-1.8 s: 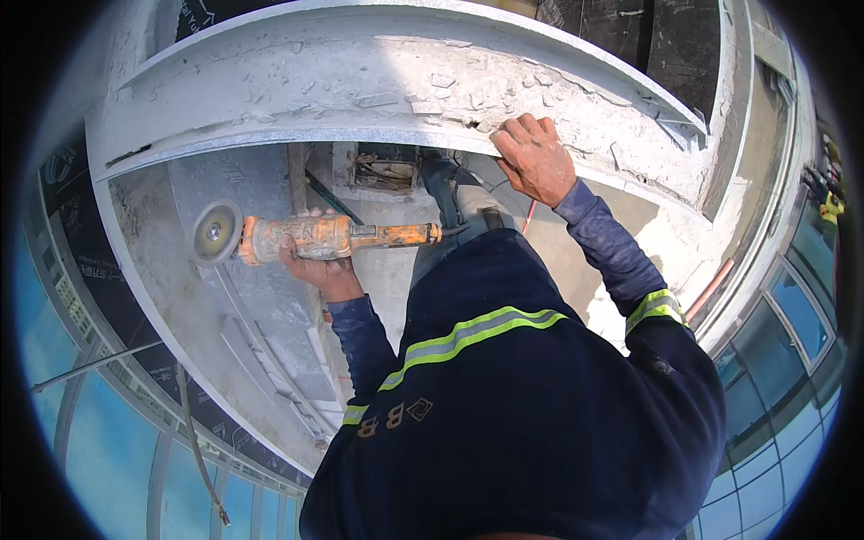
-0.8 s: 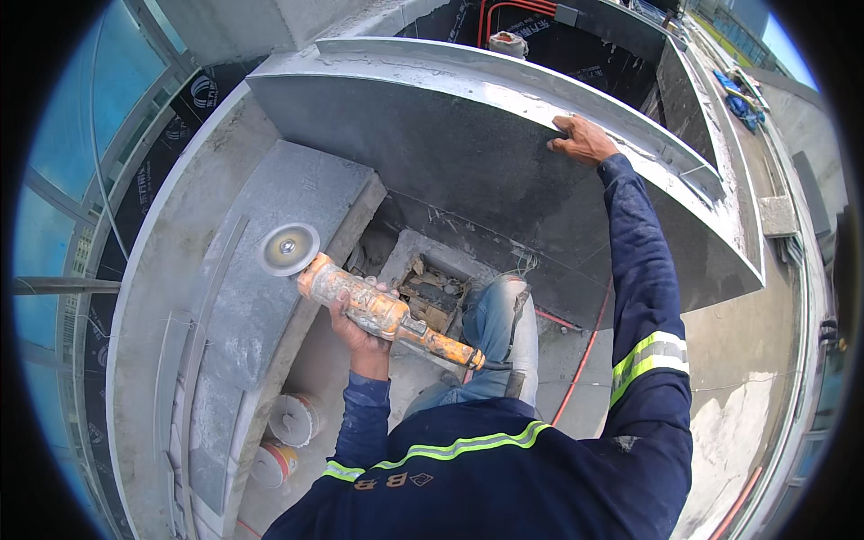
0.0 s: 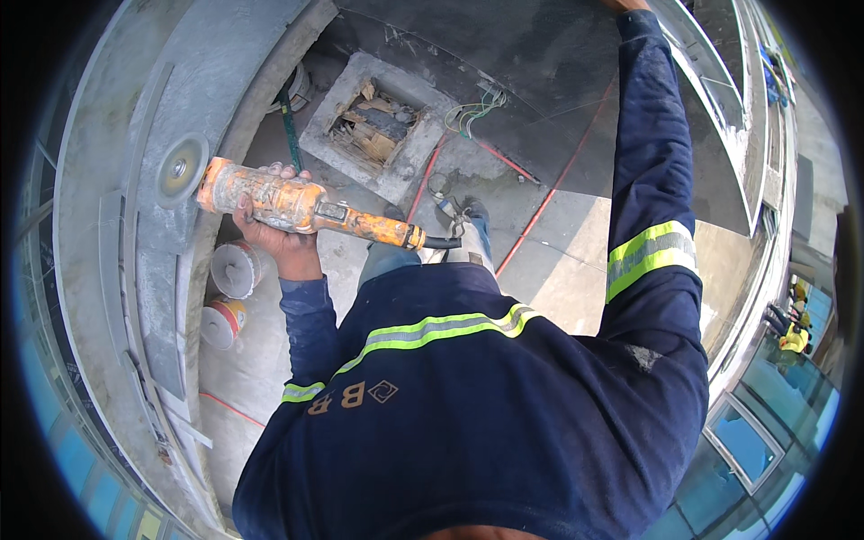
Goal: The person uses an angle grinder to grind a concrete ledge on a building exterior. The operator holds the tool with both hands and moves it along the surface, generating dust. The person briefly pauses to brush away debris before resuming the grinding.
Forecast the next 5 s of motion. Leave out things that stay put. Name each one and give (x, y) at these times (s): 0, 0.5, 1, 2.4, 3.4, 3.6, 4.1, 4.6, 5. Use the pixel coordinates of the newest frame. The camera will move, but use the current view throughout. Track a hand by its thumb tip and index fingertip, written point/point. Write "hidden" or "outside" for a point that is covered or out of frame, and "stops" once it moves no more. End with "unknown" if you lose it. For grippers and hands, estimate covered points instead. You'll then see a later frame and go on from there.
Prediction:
orange angle grinder: (288, 204) (278, 355) (385, 234) outside outside outside outside outside outside
left hand: (239, 209)/(259, 173) (236, 408)/(208, 341) (296, 336)/(261, 171) outside outside outside outside outside outside

